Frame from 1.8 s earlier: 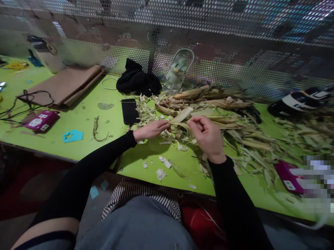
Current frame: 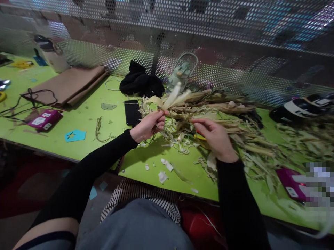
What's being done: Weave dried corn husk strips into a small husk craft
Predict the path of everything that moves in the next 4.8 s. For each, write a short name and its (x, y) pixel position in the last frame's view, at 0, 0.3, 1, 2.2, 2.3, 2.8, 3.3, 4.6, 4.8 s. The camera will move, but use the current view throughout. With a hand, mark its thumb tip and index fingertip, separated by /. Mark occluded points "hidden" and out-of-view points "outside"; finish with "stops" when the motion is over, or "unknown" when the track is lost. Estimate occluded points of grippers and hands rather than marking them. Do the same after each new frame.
pale corn husk craft bundle: (164, 108) (173, 121) (175, 125) (158, 102) (164, 107) (168, 118) (172, 123) stops
left hand: (163, 112)/(166, 114) (173, 122)/(172, 127) (166, 131)/(168, 133) (156, 103)/(157, 109) (162, 107)/(161, 114) (170, 116)/(166, 125) (172, 123)/(167, 130) (169, 123)/(171, 126) (170, 123)/(169, 128)
right hand: (191, 125)/(189, 122) (181, 123)/(176, 128) (182, 131)/(177, 132) (208, 123)/(207, 128) (203, 123)/(199, 125) (178, 124)/(175, 133) (179, 122)/(180, 134) (180, 120)/(178, 127) (170, 133)/(169, 140)

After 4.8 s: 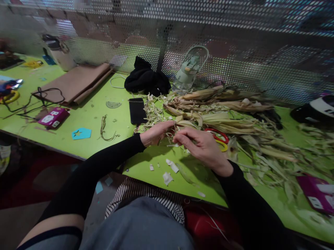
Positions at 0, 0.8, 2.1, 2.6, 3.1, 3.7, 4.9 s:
pale corn husk craft bundle: (177, 124) (172, 105) (177, 117) (182, 121) (181, 121) (179, 121) (177, 129)
left hand: (177, 122)/(175, 128) (169, 102)/(168, 114) (176, 118)/(174, 125) (182, 126)/(178, 128) (177, 125)/(179, 124) (175, 124)/(178, 123) (181, 133)/(183, 134)

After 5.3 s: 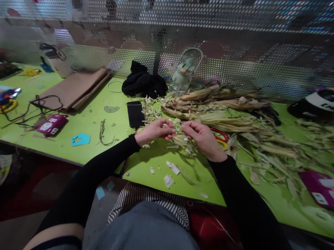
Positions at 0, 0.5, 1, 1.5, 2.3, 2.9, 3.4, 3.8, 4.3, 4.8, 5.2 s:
pale corn husk craft bundle: (176, 135) (180, 141) (178, 135) (174, 134) (174, 133) (178, 136) (178, 134) (182, 137) (180, 135) (176, 133) (178, 134)
left hand: (178, 131)/(172, 128) (183, 137)/(177, 136) (178, 130)/(172, 128) (175, 130)/(173, 127) (172, 130)/(175, 127) (174, 130)/(180, 125) (171, 128)/(178, 120) (174, 137)/(186, 134) (176, 132)/(181, 128) (171, 126)/(168, 126) (179, 132)/(174, 133)
right hand: (179, 125)/(182, 131) (182, 124)/(186, 126) (176, 131)/(177, 133) (175, 140)/(171, 142) (177, 128)/(176, 126) (175, 133)/(177, 131) (177, 133)/(176, 128) (185, 125)/(181, 126) (179, 133)/(178, 131) (180, 133)/(184, 139) (185, 127)/(186, 132)

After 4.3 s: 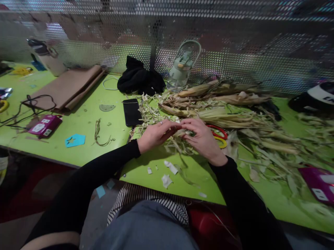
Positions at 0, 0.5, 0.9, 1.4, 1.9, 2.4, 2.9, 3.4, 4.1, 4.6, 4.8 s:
left hand: (174, 130)/(179, 126) (169, 124)/(166, 124) (176, 131)/(171, 132) (171, 120)/(167, 126) (172, 124)/(168, 128) (176, 136)/(175, 131) (172, 132)/(176, 127) (172, 129)/(172, 131) (174, 130)/(175, 129) (172, 132)/(175, 129) (169, 131)/(173, 132)
right hand: (176, 132)/(176, 130) (178, 132)/(182, 137) (182, 125)/(184, 130) (182, 127)/(182, 132) (175, 129)/(176, 133) (177, 129)/(178, 129) (174, 129)/(176, 131) (176, 127)/(177, 128) (177, 128)/(179, 127) (176, 132)/(174, 131) (175, 133)/(173, 135)

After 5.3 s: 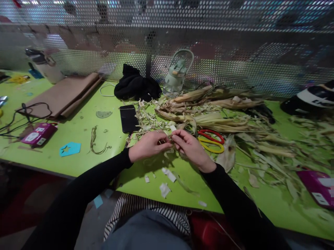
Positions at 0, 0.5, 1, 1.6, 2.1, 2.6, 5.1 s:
pale corn husk craft bundle: (172, 141) (170, 141) (167, 144) (161, 134) (171, 138) (174, 139) (158, 121)
left hand: (172, 144)/(167, 148) (168, 141)/(168, 139) (168, 134)/(167, 137) (161, 124)/(156, 127) (171, 131)/(166, 134) (172, 131)/(169, 139) (164, 128)/(159, 123)
right hand: (170, 135)/(171, 137) (170, 135)/(172, 135) (168, 140)/(171, 136) (176, 146)/(175, 148) (177, 141)/(177, 144) (182, 136)/(181, 137) unknown

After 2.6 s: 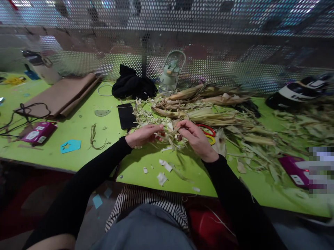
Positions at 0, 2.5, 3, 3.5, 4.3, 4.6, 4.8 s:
pale corn husk craft bundle: (170, 132) (155, 115) (158, 121) (188, 129) (185, 119) (163, 103) (168, 107)
red and yellow handled scissors: (206, 133) hidden hidden (217, 130) (224, 108) (271, 110) (212, 149)
left hand: (168, 125)/(166, 132) (161, 121)/(156, 118) (162, 127)/(158, 121) (189, 137)/(196, 128) (191, 125)/(192, 124) (167, 108)/(168, 107) (174, 112)/(174, 106)

